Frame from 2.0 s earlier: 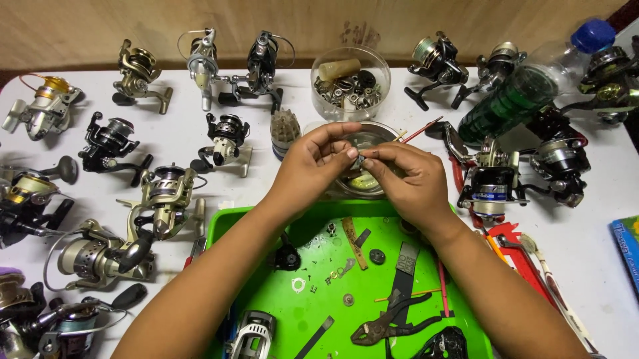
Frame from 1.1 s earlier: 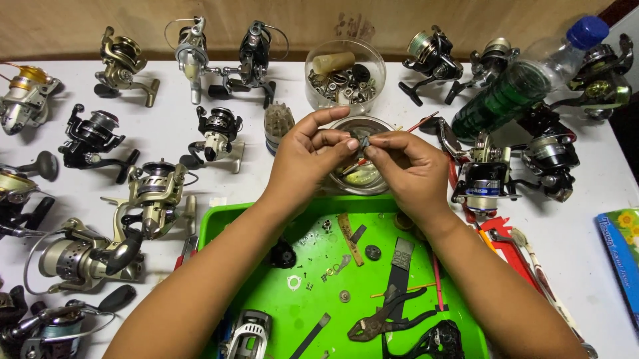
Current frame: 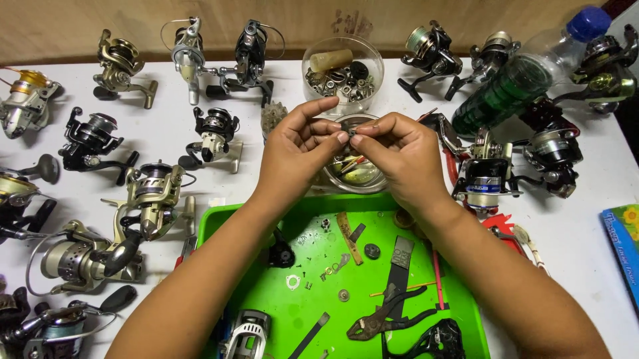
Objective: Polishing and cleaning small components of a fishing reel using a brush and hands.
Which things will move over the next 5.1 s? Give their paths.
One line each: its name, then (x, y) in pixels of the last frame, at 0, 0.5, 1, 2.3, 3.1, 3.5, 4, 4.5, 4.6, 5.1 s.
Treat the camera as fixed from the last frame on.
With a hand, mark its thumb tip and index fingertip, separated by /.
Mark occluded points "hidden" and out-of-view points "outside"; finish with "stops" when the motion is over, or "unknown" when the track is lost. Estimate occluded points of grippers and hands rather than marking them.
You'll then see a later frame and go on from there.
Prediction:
left hand: (345, 138)/(334, 101) (348, 144)/(341, 106) (349, 145)/(342, 106) (347, 142)/(349, 134) (347, 137)/(348, 129) (354, 137)/(351, 129) (354, 139)/(354, 135) stops

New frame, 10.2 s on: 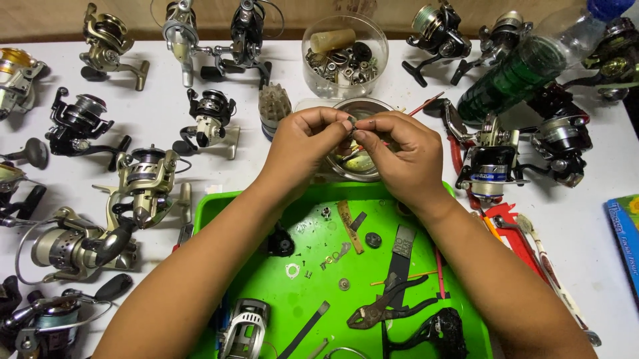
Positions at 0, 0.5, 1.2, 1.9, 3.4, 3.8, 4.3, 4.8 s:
small dark metal reel part: (352, 123) (353, 125) (353, 122) (353, 118) (359, 119) (362, 123) (359, 123) (365, 116)
left hand: (348, 125)/(353, 122) (349, 124)/(354, 121) (351, 121)/(354, 119) (351, 122)/(353, 120) (356, 125)/(357, 118) (358, 128)/(356, 119) (360, 127)/(360, 115) (357, 119)/(358, 105)
right hand: (359, 127)/(359, 125) (361, 127)/(360, 124) (360, 125)/(361, 122) (360, 124)/(360, 121) (366, 123)/(365, 118) (369, 129)/(364, 121) (369, 131)/(366, 119) (371, 127)/(375, 116)

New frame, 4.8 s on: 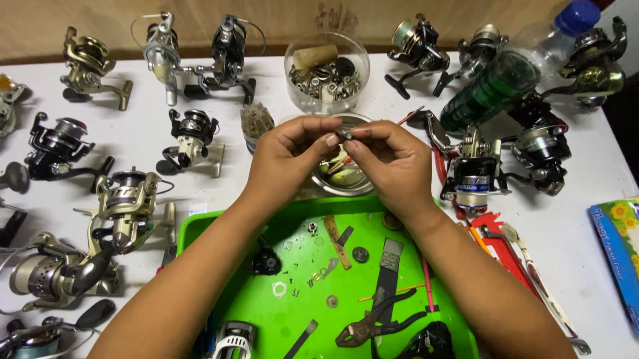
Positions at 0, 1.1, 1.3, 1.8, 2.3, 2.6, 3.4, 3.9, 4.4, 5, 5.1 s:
left hand: (335, 138)/(336, 123) (328, 138)/(331, 131) (332, 141)/(332, 133) (339, 144)/(340, 132) (337, 147)/(340, 134) (336, 143)/(338, 133) (323, 126)/(325, 118) (333, 138)/(332, 128) stops
right hand: (350, 145)/(354, 134) (352, 147)/(360, 135) (347, 148)/(355, 135) (346, 143)/(350, 134) (346, 144)/(350, 134) (345, 147)/(349, 136) (360, 135)/(359, 122) (359, 139)/(350, 120) (360, 135)/(354, 115) (347, 141)/(348, 122) (346, 142)/(347, 123)

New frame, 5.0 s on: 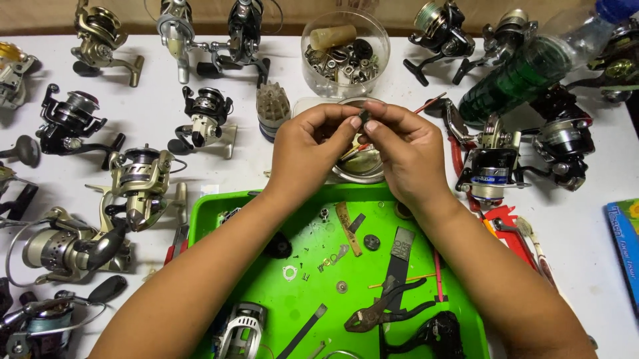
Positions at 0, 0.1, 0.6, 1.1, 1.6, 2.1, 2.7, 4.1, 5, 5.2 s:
small dark metal reel part: (363, 118) (363, 118) (361, 125) (360, 133) (361, 137) (361, 137) (364, 135) (364, 133) stops
left hand: (357, 121)/(356, 112) (357, 123)/(357, 112) (352, 127)/(355, 121) (354, 132)/(357, 127) (354, 131)/(361, 125) (353, 135)/(361, 127) (354, 134)/(362, 130) (349, 129)/(358, 127) stops
right hand: (367, 125)/(369, 106) (366, 126)/(368, 107) (365, 127)/(369, 117) (364, 135)/(373, 128) (367, 134)/(376, 128) (366, 135)/(378, 130) stops

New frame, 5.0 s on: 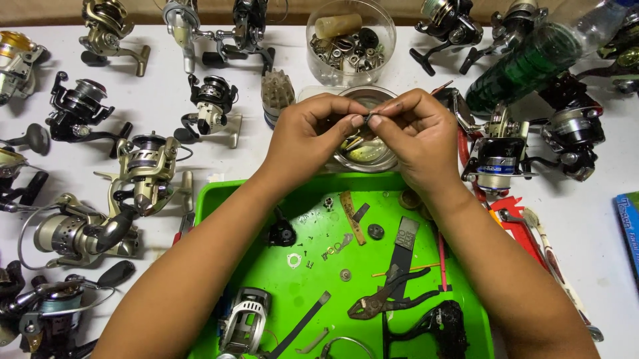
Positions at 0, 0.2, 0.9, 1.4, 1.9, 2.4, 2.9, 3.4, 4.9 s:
left hand: (360, 119)/(365, 110) (359, 117)/(364, 109) (357, 115)/(361, 107) (355, 115)/(361, 108) (354, 116)/(360, 109) (353, 117)/(361, 111) (353, 116)/(360, 110) (349, 113)/(355, 109) (350, 120)/(351, 89)
right hand: (371, 121)/(385, 116) (373, 117)/(386, 114) (373, 118)/(385, 114) (370, 118)/(380, 113) (369, 117)/(377, 113) (369, 118)/(376, 114) (366, 121)/(377, 119) (372, 116)/(386, 116) (377, 111)/(377, 102)

